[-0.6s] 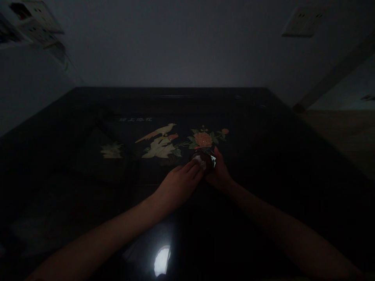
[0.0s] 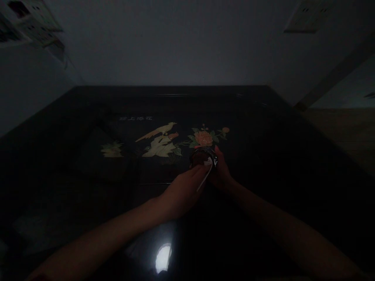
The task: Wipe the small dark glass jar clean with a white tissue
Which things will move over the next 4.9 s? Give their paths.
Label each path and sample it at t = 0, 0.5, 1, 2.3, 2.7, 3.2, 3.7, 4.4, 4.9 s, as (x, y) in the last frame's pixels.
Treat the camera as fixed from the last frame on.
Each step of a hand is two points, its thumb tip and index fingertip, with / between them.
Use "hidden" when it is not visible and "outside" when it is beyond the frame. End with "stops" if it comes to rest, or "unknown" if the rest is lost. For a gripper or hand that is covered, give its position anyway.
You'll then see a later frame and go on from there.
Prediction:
white tissue: (207, 166) (202, 164) (199, 161) (198, 158) (199, 161) (207, 167) (205, 165) (198, 161) (205, 168)
left hand: (204, 181)/(215, 168) (196, 181)/(205, 170) (195, 179)/(204, 169) (191, 175)/(202, 165) (192, 179)/(203, 167) (203, 177)/(215, 168) (198, 182)/(210, 168) (190, 177)/(203, 168) (201, 181)/(213, 170)

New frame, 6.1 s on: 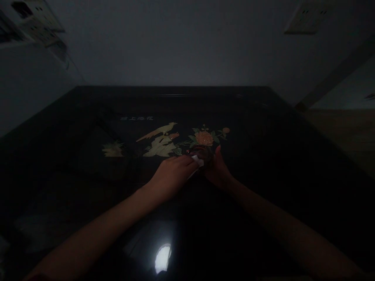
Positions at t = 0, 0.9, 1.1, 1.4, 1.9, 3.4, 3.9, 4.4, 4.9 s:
white tissue: (197, 161) (192, 163) (199, 169) (206, 168) (206, 167) (206, 168) (200, 163) (199, 160) (207, 168)
left hand: (194, 172)/(200, 165) (193, 165)/(202, 158) (199, 172)/(209, 163) (200, 180)/(214, 168) (199, 182)/(211, 170) (198, 185)/(212, 171) (195, 182)/(202, 173) (192, 176)/(204, 168) (200, 184)/(216, 173)
right hand: (217, 143)/(195, 147) (207, 155)/(202, 142) (217, 149)/(198, 147) (219, 146)/(199, 148) (216, 144)/(200, 145) (217, 145)/(200, 149) (213, 148)/(198, 150) (215, 145)/(201, 147) (217, 144)/(200, 148)

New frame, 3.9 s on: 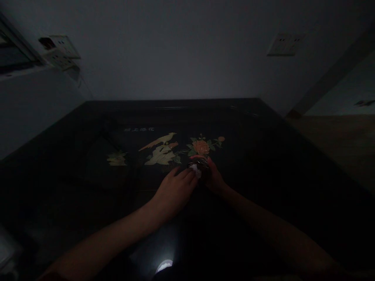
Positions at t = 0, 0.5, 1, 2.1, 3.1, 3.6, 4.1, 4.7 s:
left hand: (192, 187)/(198, 179) (189, 182)/(200, 175) (195, 189)/(210, 179) (191, 184)/(197, 176) (191, 188)/(200, 181) (187, 181)/(198, 174) (192, 188)/(205, 180) (191, 188)/(203, 177)

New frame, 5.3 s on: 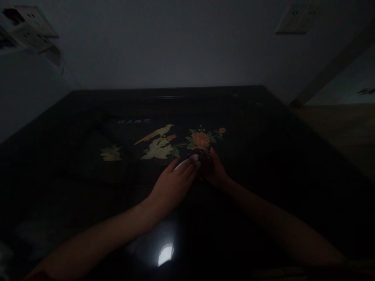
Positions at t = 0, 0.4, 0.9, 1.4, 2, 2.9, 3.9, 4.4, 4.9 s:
white tissue: (193, 160) (199, 166) (202, 168) (193, 160) (202, 167) (204, 165) (203, 167) (204, 168) (196, 160)
left hand: (189, 177)/(198, 167) (193, 184)/(206, 172) (194, 186)/(208, 171) (187, 177)/(198, 167) (193, 184)/(208, 172) (199, 184)/(211, 170) (197, 183)/(208, 172) (198, 185)/(208, 172) (192, 177)/(201, 168)

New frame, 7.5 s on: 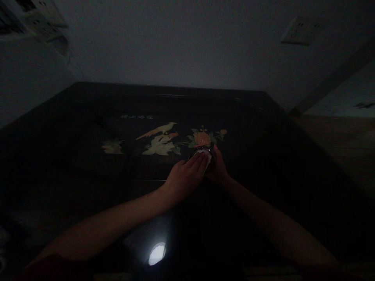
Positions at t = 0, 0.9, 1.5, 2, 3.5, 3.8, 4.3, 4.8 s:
white tissue: (204, 155) (206, 172) (207, 164) (205, 159) (206, 158) (205, 157) (202, 161) (209, 166)
left hand: (200, 170)/(208, 159) (203, 177)/(205, 174) (202, 174)/(211, 165) (203, 172)/(211, 162) (200, 170)/(210, 158) (201, 170)/(210, 159) (199, 172)/(206, 161) (204, 176)/(213, 165)

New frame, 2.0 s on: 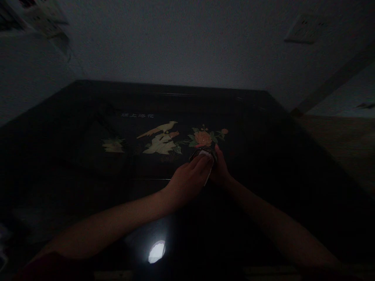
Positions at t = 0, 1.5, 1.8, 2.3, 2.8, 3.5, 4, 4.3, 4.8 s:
white tissue: (207, 158) (207, 157) (207, 157) (204, 161) (210, 166) (206, 158) (207, 158) (211, 162) (203, 166)
left hand: (205, 171)/(213, 162) (201, 170)/(212, 158) (202, 170)/(212, 158) (200, 171)/(208, 161) (205, 176)/(215, 164) (200, 170)/(207, 158) (204, 173)/(210, 159) (206, 177)/(216, 164) (201, 175)/(206, 167)

